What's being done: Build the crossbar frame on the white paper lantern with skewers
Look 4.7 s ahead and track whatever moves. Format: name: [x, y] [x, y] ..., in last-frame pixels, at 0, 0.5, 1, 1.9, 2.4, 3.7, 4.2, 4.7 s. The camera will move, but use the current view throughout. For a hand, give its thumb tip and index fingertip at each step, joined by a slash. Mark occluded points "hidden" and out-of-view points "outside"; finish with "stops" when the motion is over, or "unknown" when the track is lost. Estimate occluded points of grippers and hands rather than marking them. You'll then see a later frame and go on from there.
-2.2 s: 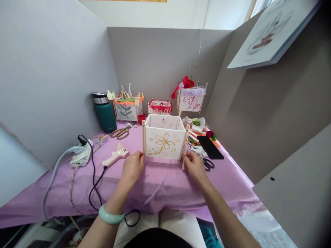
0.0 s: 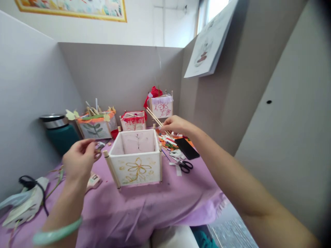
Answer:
wooden skewer: [159, 124] [161, 135] [163, 144] [135, 130] [133, 133] [138, 139] [137, 139] [130, 138]
wooden skewer: [158, 125] [162, 143] [165, 158] hidden hidden hidden hidden hidden

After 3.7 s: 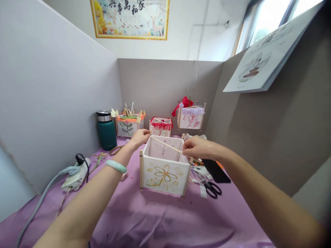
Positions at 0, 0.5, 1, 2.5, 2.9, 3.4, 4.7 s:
white paper lantern with gold flower: [164, 169] [164, 169] [164, 169] [164, 169] [164, 169] [165, 166] [163, 158]
wooden skewer: [168, 145] [167, 145] [162, 143] [161, 143] [179, 140] [118, 170] [136, 182]
left hand: [152, 135]/[154, 137] [151, 133]/[151, 132] [183, 153]/[187, 150] [189, 158]/[186, 161] [193, 143]/[189, 144] [117, 177]/[114, 179] [148, 173]/[141, 179]
right hand: [187, 154]/[188, 157] [185, 154]/[186, 156] [184, 155]/[185, 155] [192, 158]/[191, 157] [194, 170]/[192, 169] [182, 194]/[182, 191] [177, 179]/[175, 174]

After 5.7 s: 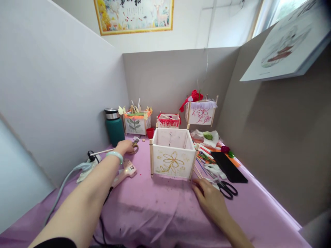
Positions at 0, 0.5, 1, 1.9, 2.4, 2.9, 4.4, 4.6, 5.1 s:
wooden skewer: [108, 151] [85, 175] [124, 152] [178, 120] [181, 124] [184, 131] [184, 141] [184, 141] [196, 115]
gold-handled scissors: [132, 146] [109, 149] [218, 228] [226, 199] [224, 199] stops
left hand: [138, 145]/[136, 143] [117, 152]/[116, 150] unknown
right hand: [195, 185]/[193, 183] [187, 193]/[182, 193] outside/[184, 214] [207, 193]/[205, 182] [205, 195]/[203, 184] [204, 195]/[202, 185] stops

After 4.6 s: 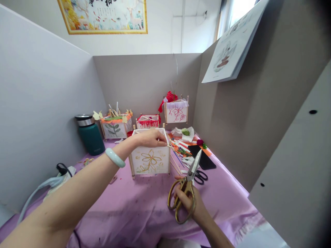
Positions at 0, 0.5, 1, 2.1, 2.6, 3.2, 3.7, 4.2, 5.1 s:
wooden skewer: [157, 140] [154, 116] [101, 203] [107, 201] [104, 200] [107, 204] [106, 201] [107, 204] [108, 203]
gold-handled scissors: [186, 185] [186, 186] [179, 171] [162, 196] [161, 195] [164, 193] [163, 189] stops
left hand: [165, 145]/[166, 148] [169, 115]/[171, 118] [135, 174]/[137, 179] [143, 172]/[145, 177] [141, 175]/[143, 177] [146, 176]/[149, 180] [145, 174]/[148, 176] [146, 174]/[147, 178] [146, 174]/[148, 173]
right hand: [176, 187]/[175, 179] [175, 188]/[175, 179] [170, 172]/[173, 165] [155, 209]/[155, 184] [154, 208]/[152, 184] [155, 200]/[150, 185] [161, 200]/[151, 181] stops

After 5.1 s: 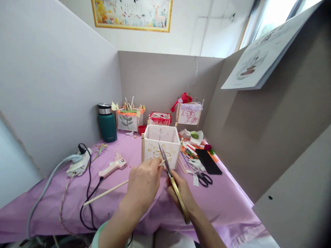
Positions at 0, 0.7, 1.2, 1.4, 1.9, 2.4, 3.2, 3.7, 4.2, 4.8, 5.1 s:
wooden skewer: [126, 183] [119, 185] [122, 183] [121, 183] [118, 177] [124, 180] [126, 177] [120, 180] [115, 182] [125, 179] [133, 177]
gold-handled scissors: [173, 182] [172, 182] [172, 181] [171, 180] [171, 181] [173, 179] [173, 178] [169, 180] [171, 182] [170, 195] [173, 197]
left hand: [159, 165]/[161, 165] [157, 162]/[159, 173] [157, 162]/[159, 170] [158, 161]/[159, 171] [153, 162]/[156, 163] [157, 161]/[158, 164] [160, 159]/[160, 165] [155, 160]/[155, 164] [149, 161]/[152, 167] [153, 167]/[151, 178] [159, 169]/[157, 177]
right hand: [169, 190]/[161, 172] [166, 187]/[161, 174] [169, 189]/[161, 171] [167, 188]/[160, 172] [162, 186]/[159, 172] [162, 182]/[163, 179] [163, 182]/[163, 177] [161, 184]/[158, 173] [160, 187]/[160, 184] [169, 207]/[154, 200] [173, 210]/[156, 204]

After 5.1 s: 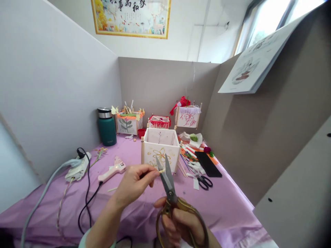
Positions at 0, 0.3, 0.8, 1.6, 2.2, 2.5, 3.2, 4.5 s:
wooden skewer: [133, 181] [133, 176] [142, 164] [145, 170] [145, 170] [146, 169] [147, 163] [166, 188]
gold-handled scissors: [173, 200] [201, 192] [188, 203] [175, 194] [174, 192] [173, 190] [200, 177] [191, 180]
left hand: [159, 173]/[157, 180] [140, 158]/[140, 160] [144, 159]/[147, 162] [155, 171]/[157, 173] [152, 170]/[153, 173] [153, 168]/[154, 172] [149, 165]/[153, 163] unknown
right hand: [173, 214]/[156, 209] [199, 190]/[187, 185] [187, 187]/[177, 192] [169, 202]/[169, 183] [171, 195]/[168, 185] [169, 194]/[168, 182] [192, 177]/[199, 171] [162, 185]/[161, 193]

